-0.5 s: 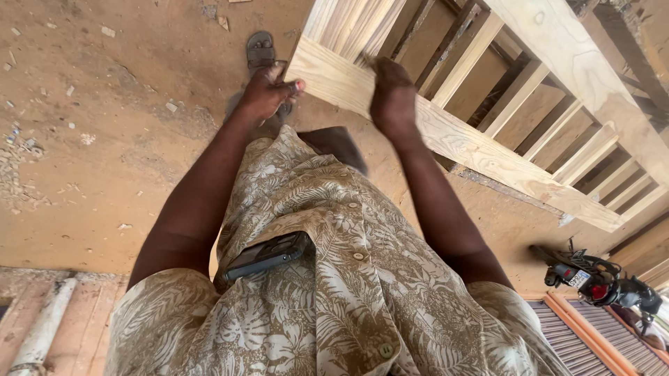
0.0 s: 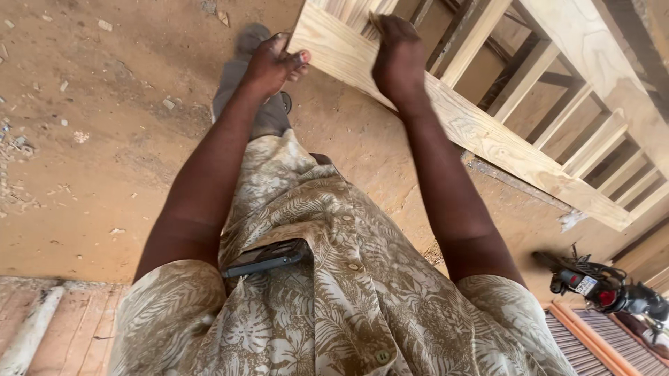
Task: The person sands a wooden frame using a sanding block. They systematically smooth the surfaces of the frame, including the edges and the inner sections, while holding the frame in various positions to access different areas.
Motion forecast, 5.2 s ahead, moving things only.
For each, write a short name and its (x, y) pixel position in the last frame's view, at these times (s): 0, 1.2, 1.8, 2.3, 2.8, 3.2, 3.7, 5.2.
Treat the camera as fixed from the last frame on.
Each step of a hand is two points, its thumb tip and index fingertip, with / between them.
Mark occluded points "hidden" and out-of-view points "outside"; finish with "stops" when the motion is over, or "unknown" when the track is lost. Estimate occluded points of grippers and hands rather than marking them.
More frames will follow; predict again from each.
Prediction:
folded gray and brown sandpaper: (374, 20) (315, 11) (380, 54) (323, 61) (331, 68) (341, 60) (356, 23) (436, 107)
left hand: (308, 54)/(303, 42) (317, 57)/(300, 36) (314, 50)/(303, 41) (311, 47)/(302, 31) (307, 45)/(303, 31) (307, 41)/(305, 41) (306, 48)/(305, 43) (299, 43)/(295, 43)
right hand: (389, 42)/(377, 22) (336, 23)/(318, 8) (397, 58)/(378, 63) (340, 76)/(323, 59) (354, 74)/(327, 60) (363, 65)/(346, 51) (376, 36)/(358, 31) (439, 129)/(439, 114)

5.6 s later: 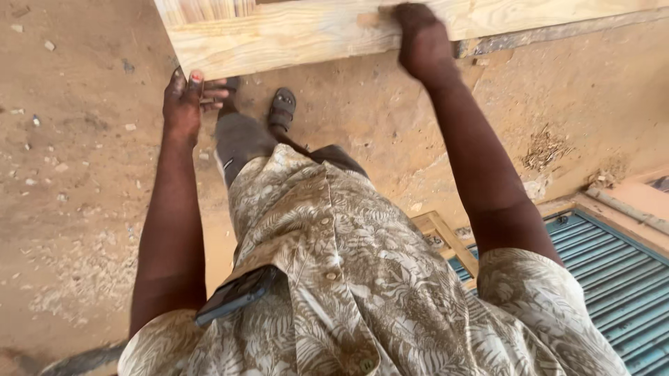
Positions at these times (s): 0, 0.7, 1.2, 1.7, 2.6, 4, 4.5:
folded gray and brown sandpaper: (386, 14) (374, 26) (367, 33) (398, 79) (443, 147) (507, 46) (390, 40)
left hand: (196, 67)/(203, 69) (196, 67)/(202, 65) (198, 71)/(202, 71) (198, 67)/(203, 67) (192, 71)/(169, 47) (448, 91)/(442, 85) (382, 77)/(384, 78)
right hand: (411, 24)/(398, 16) (435, 23)/(433, 6) (368, 56)/(364, 35) (305, 86)/(298, 66) (447, 155)/(447, 141) (556, 30)/(512, 15) (442, 26)/(382, 23)

